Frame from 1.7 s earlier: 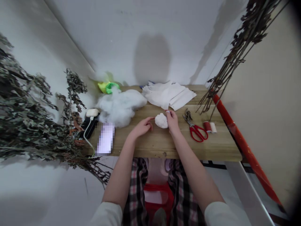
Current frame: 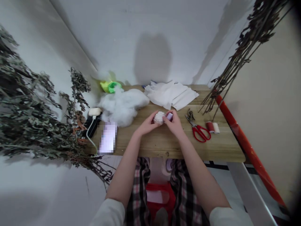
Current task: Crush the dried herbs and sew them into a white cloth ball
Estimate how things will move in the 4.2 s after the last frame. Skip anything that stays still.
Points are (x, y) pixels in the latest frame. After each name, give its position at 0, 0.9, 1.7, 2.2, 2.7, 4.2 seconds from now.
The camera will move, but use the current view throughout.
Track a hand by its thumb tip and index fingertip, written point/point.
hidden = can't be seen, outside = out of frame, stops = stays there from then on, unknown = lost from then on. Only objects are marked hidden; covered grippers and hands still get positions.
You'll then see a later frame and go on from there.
white cloth ball: (159, 117) (158, 117) (156, 115) (156, 116) (155, 113) (156, 116)
left hand: (162, 124)/(160, 111) (161, 119)/(157, 115) (160, 117)/(154, 111) (158, 116)/(154, 112) (153, 110)/(155, 109) (154, 110)/(160, 113)

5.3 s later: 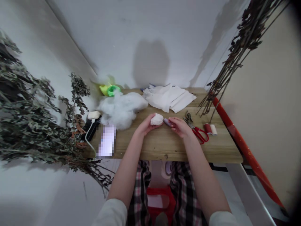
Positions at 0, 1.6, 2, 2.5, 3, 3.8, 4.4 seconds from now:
white cloth ball: (157, 120) (155, 124) (157, 128) (160, 132) (159, 130) (155, 120) (156, 118)
lavender thread spool: (167, 122) (175, 115) (175, 115) (173, 112) (173, 112) (164, 117) (157, 129)
left hand: (155, 114)/(160, 116) (155, 118)/(158, 120) (159, 123)/(160, 124) (162, 132)/(163, 127) (163, 130)/(162, 126) (158, 115)/(155, 120) (155, 113)/(155, 113)
right hand: (169, 118)/(169, 120) (173, 115)/(173, 116) (173, 112)/(175, 115) (171, 111)/(171, 114) (172, 111)/(172, 113) (162, 119)/(162, 117) (159, 132)/(153, 130)

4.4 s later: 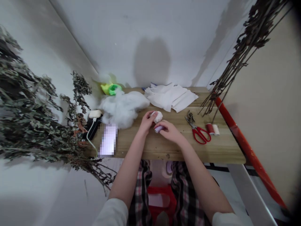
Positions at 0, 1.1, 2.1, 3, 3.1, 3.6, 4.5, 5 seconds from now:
white cloth ball: (158, 117) (155, 117) (157, 116) (159, 121) (160, 123) (161, 126) stops
lavender thread spool: (159, 129) (159, 127) (165, 129) (170, 125) (170, 124) (170, 125) (170, 121) (172, 120)
left hand: (157, 112)/(156, 113) (154, 110)/(158, 113) (153, 111)/(158, 113) (156, 113)/(160, 116) (158, 116)/(161, 117) (162, 124)/(163, 120) (164, 125)/(163, 121) (165, 124)/(161, 120)
right hand: (161, 131)/(155, 129) (157, 129)/(159, 112) (161, 126)/(165, 116) (167, 125)/(166, 122) (167, 122)/(166, 121) (166, 119)/(168, 121) (161, 120)/(166, 120) (163, 119)/(168, 119)

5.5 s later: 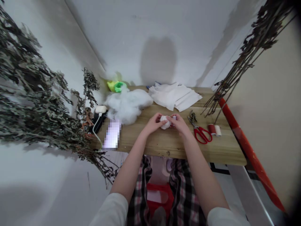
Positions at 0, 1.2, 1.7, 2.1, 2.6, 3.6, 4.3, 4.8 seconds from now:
white cloth ball: (165, 122) (163, 122) (163, 123) (164, 124) (163, 122) (163, 115) (163, 116) (164, 122)
lavender thread spool: (174, 118) (173, 118) (173, 118) (175, 117) (174, 115) (170, 123) (167, 125) (173, 120)
left hand: (168, 121)/(164, 118) (166, 123)/(163, 117) (165, 123)/(163, 118) (167, 125)/(165, 119) (167, 124)/(164, 118) (165, 113)/(160, 113) (162, 112)/(161, 114) (165, 119)/(168, 115)
right hand: (166, 117)/(171, 117) (166, 117)/(169, 117) (168, 117)/(169, 116) (171, 116)/(171, 114) (170, 116)/(172, 111) (166, 119)/(169, 120) (164, 121)/(167, 122) (172, 114)/(171, 118)

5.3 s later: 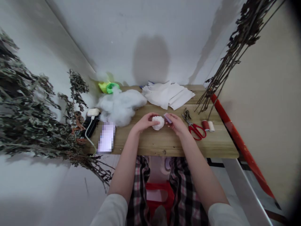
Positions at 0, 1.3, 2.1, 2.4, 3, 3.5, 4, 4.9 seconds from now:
white cloth ball: (158, 122) (153, 121) (154, 116) (155, 119) (155, 123) (156, 131) (157, 132) (155, 120)
lavender thread spool: (168, 119) (157, 125) (156, 127) (158, 128) (159, 123) (160, 119) (161, 117) (157, 118)
left hand: (160, 123)/(160, 116) (154, 117)/(152, 118) (151, 114)/(154, 114) (152, 115)/(155, 117) (152, 119)/(156, 119) (155, 129)/(158, 127) (158, 129)/(159, 126) (156, 118)/(156, 117)
right hand: (166, 114)/(165, 116) (156, 127)/(154, 122) (155, 128)/(158, 126) (156, 126)/(159, 125) (160, 122)/(162, 120) (161, 118)/(161, 118) (162, 117)/(161, 116) (162, 118)/(159, 117)

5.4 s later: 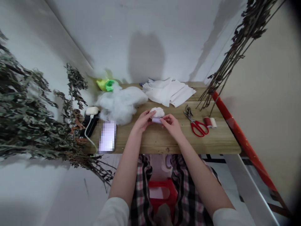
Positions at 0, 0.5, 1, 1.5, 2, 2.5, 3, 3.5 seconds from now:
white cloth ball: (158, 113) (158, 113) (161, 115) (163, 122) (164, 120) (163, 120) (162, 123) (162, 124)
lavender thread spool: (157, 120) (158, 122) (160, 124) (163, 121) (165, 118) (168, 115) (170, 117) (172, 117)
left hand: (157, 111)/(155, 112) (157, 111)/(156, 110) (158, 112)/(160, 110) (163, 119)/(165, 116) (164, 120)/(164, 112) (164, 123)/(165, 118) (162, 127)/(164, 118) (163, 130)/(165, 118)
right hand: (160, 119)/(163, 120) (160, 119)/(161, 120) (163, 119)/(162, 123) (163, 120)/(163, 122) (166, 117)/(165, 117) (168, 114)/(167, 115) (171, 113)/(168, 115) (174, 110)/(171, 114)

